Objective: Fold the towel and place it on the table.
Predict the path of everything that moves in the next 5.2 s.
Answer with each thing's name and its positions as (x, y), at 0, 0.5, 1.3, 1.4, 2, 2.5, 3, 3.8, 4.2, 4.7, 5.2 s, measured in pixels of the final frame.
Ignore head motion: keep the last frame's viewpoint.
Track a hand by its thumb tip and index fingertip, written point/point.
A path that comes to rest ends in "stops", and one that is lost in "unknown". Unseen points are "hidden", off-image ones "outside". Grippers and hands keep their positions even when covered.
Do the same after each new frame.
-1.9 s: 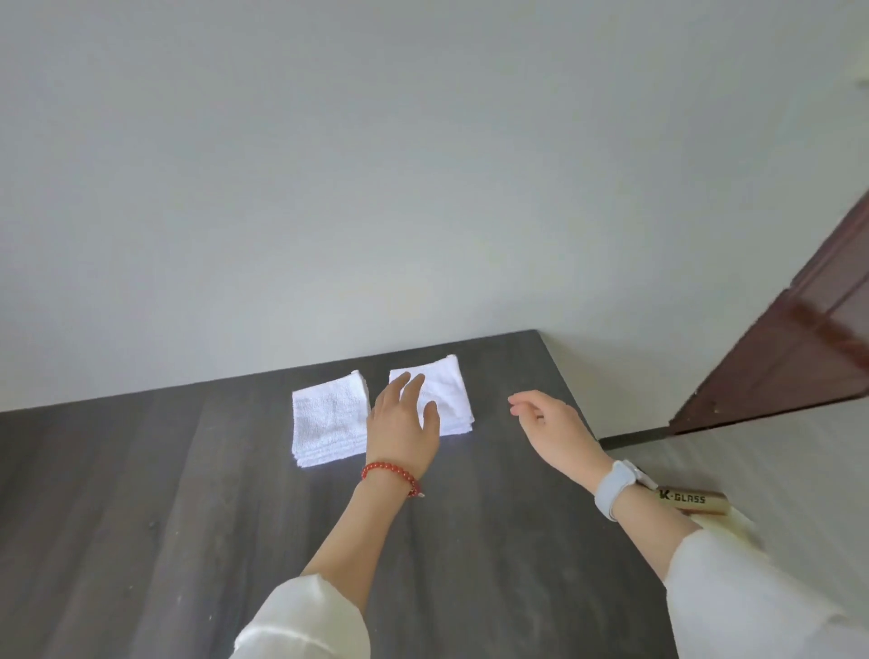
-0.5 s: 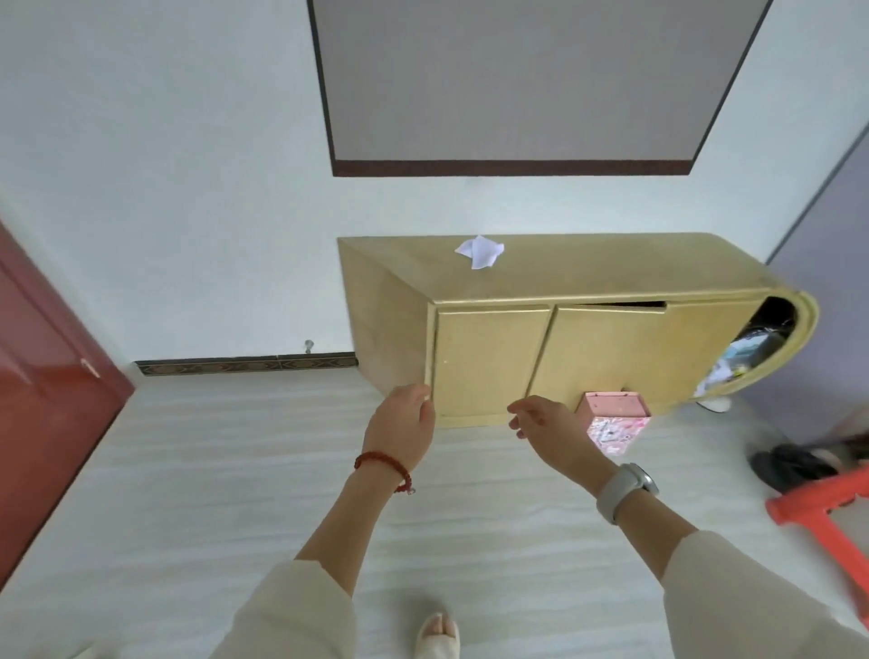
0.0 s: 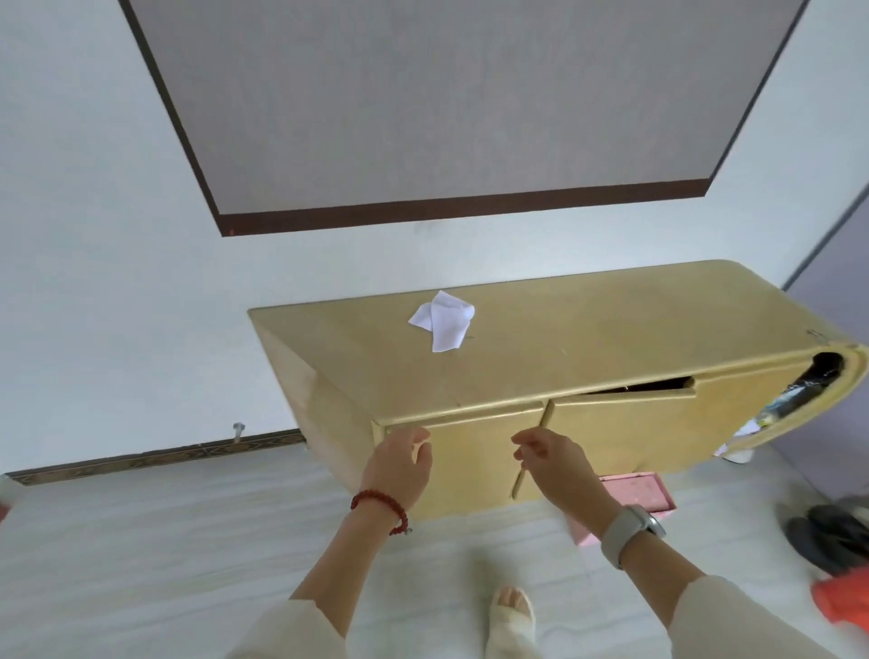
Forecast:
white towel: (445, 319) (445, 319) (443, 304) (448, 296) (509, 264) (519, 233) (525, 331) (524, 342) stops
left hand: (425, 440)/(429, 429) (418, 369)/(411, 357) (443, 350)/(431, 327) (461, 334)/(452, 315) (481, 232)/(480, 236) (472, 211)/(476, 212) (478, 346)/(482, 351) (475, 310)/(477, 312) (476, 313)/(474, 312) (506, 312)/(502, 320) (500, 312)/(501, 318)
right hand: (527, 446)/(509, 440) (466, 343)/(455, 341) (459, 310)/(457, 306) (469, 290)/(465, 283) (554, 228)/(550, 226) (583, 202)/(576, 201) (586, 349)/(580, 348) (570, 315)/(564, 316) (566, 322)/(564, 322) (527, 318)/(525, 321) (528, 310)/(525, 319)

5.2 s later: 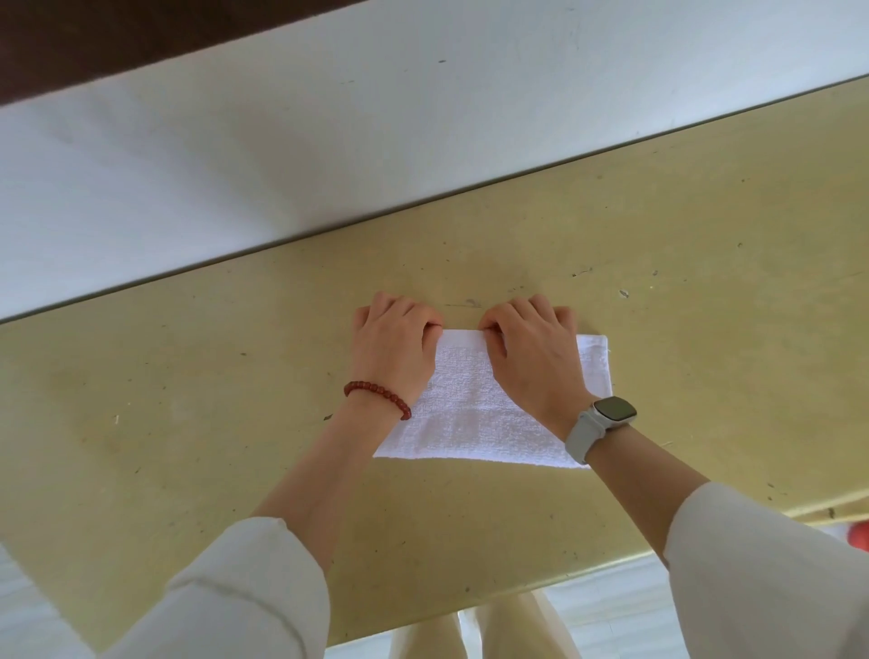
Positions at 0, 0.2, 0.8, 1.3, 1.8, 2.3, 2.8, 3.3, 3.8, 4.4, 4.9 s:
white towel: (475, 398) (475, 398) (479, 396) (409, 402) (399, 383) (382, 379) (381, 414) (371, 383) (373, 376) (370, 379) (368, 383)
left hand: (429, 318)/(434, 329) (425, 330)/(433, 325) (445, 385)/(433, 339) (373, 370)/(363, 331) (485, 509)/(444, 487) (389, 473)/(408, 426) (353, 449)/(363, 468) (302, 368)/(313, 393) (297, 356)/(309, 380) (320, 418)/(328, 408) (309, 443)/(317, 415)
right hand: (497, 319)/(490, 332) (504, 330)/(492, 328) (532, 362)/(525, 338) (513, 449)/(499, 449) (522, 446)/(512, 451) (498, 449)/(473, 429) (472, 420)/(466, 425) (398, 316)/(405, 314) (398, 303)/(414, 321) (362, 383)/(351, 357) (365, 384)/(353, 359)

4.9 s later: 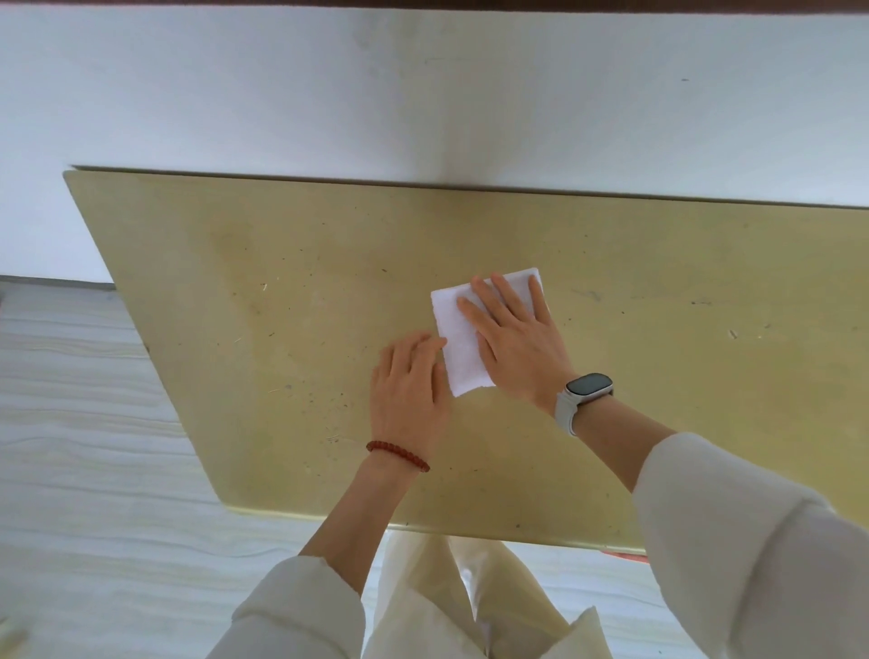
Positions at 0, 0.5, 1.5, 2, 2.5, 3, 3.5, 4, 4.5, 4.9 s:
white towel: (489, 332) (487, 331) (484, 334) outside hidden hidden hidden hidden hidden hidden
left hand: (434, 361)/(438, 342) (471, 344)/(442, 291) (435, 336)/(429, 339) outside unknown
right hand: (486, 331)/(472, 308) (491, 329)/(482, 290) (527, 313)/(530, 309) outside unknown

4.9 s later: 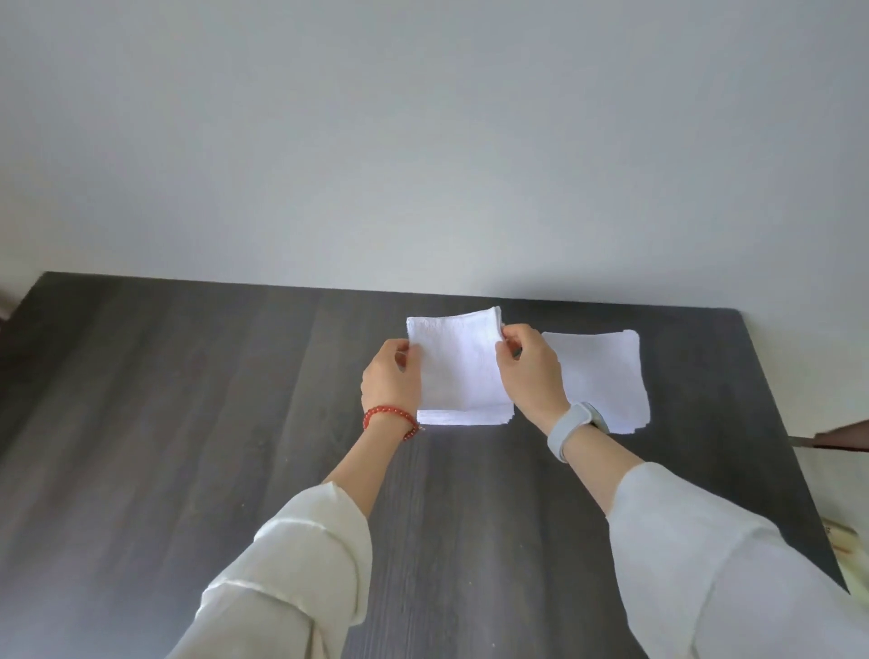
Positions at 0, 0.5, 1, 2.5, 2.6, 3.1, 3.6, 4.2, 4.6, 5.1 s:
white towel: (458, 361) (464, 368) (468, 369) (485, 361) (485, 361) (485, 361) (478, 344) (483, 309) stops
stack of folded white towels: (463, 414) (463, 414) (463, 414) (463, 414) (463, 414) (463, 414) (474, 390) (476, 351) stops
stack of folded white towels: (597, 379) (597, 379) (597, 379) (597, 379) (597, 379) (597, 379) (571, 358) (570, 322) stops
left hand: (410, 347)/(412, 346) (418, 351)/(416, 352) (459, 365)/(438, 332) (486, 357)/(473, 317) (516, 365)/(513, 322) (506, 413)/(509, 395) (507, 431)/(502, 412) (491, 379)/(489, 383) (437, 329)/(434, 330) (448, 325)/(440, 320)
right hand: (504, 339)/(498, 332) (507, 351)/(511, 347) (484, 369)/(495, 347) (588, 368)/(585, 343) (562, 376)/(556, 353) (565, 406)/(554, 403) (557, 421)/(548, 402) (565, 374)/(561, 384) (623, 342)/(616, 335) (616, 341)/(592, 340)

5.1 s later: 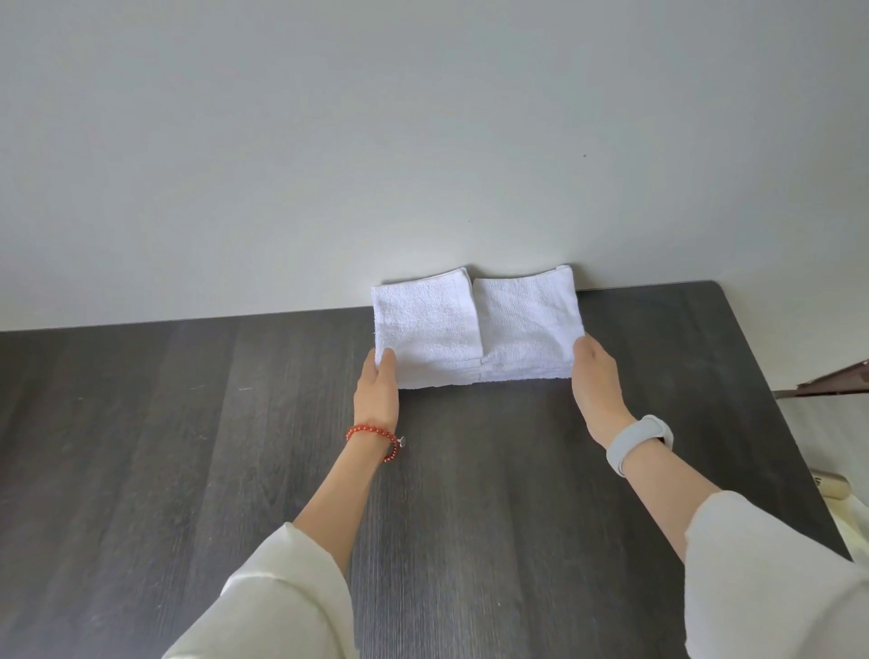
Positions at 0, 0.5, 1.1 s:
left hand: (385, 349)/(379, 340) (395, 318)/(408, 313) (468, 328)/(460, 294)
right hand: (584, 342)/(557, 341) (573, 302)/(559, 288) (511, 334)/(522, 288)

